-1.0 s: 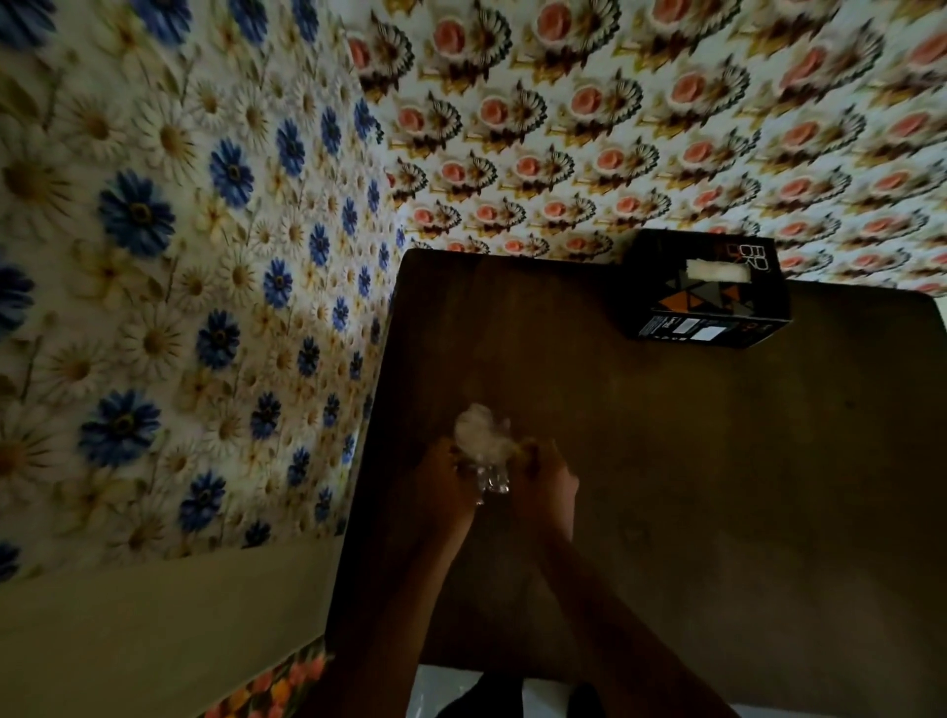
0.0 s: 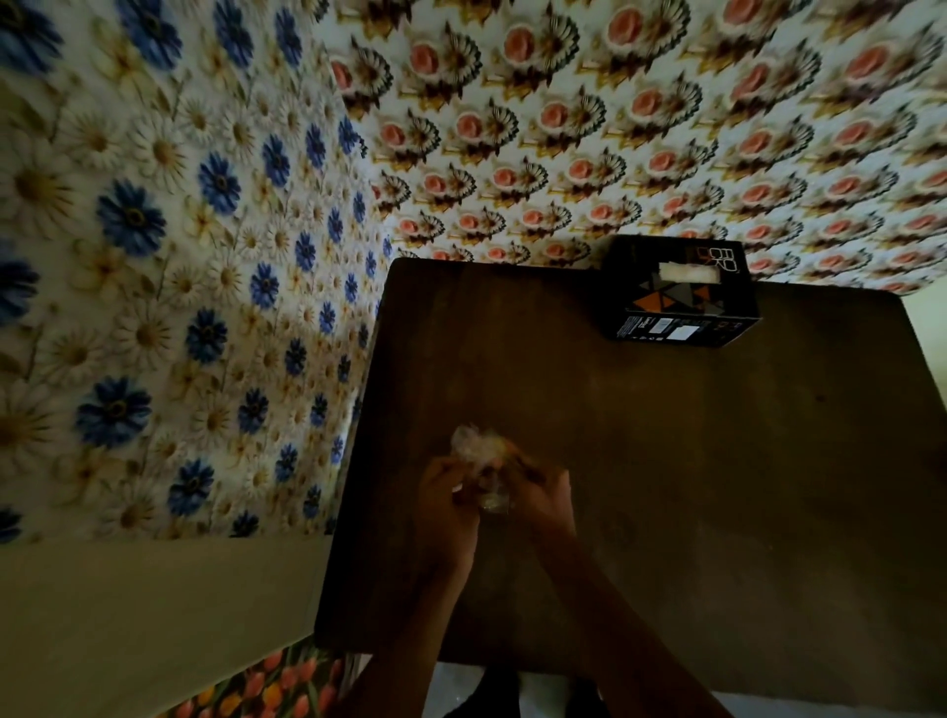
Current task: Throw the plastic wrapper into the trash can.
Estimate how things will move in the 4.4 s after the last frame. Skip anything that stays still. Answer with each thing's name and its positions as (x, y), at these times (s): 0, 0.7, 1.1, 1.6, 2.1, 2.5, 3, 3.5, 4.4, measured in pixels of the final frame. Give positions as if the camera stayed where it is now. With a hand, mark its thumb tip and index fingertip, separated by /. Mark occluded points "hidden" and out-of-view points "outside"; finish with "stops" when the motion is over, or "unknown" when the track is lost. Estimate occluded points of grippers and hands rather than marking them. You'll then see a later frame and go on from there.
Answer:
crumpled clear and yellow plastic wrapper: (485, 465) (542, 470) (777, 515) outside outside outside outside (868, 476) (846, 491)
left hand: (476, 482)/(475, 472) (515, 474)/(506, 455) (701, 506)/(696, 483) outside outside outside outside (841, 488)/(831, 484) (837, 491)/(823, 488)
right hand: (497, 468)/(494, 471) (555, 474)/(559, 466) (792, 529)/(799, 513) outside outside outside outside (880, 477)/(872, 470) (861, 483)/(846, 481)

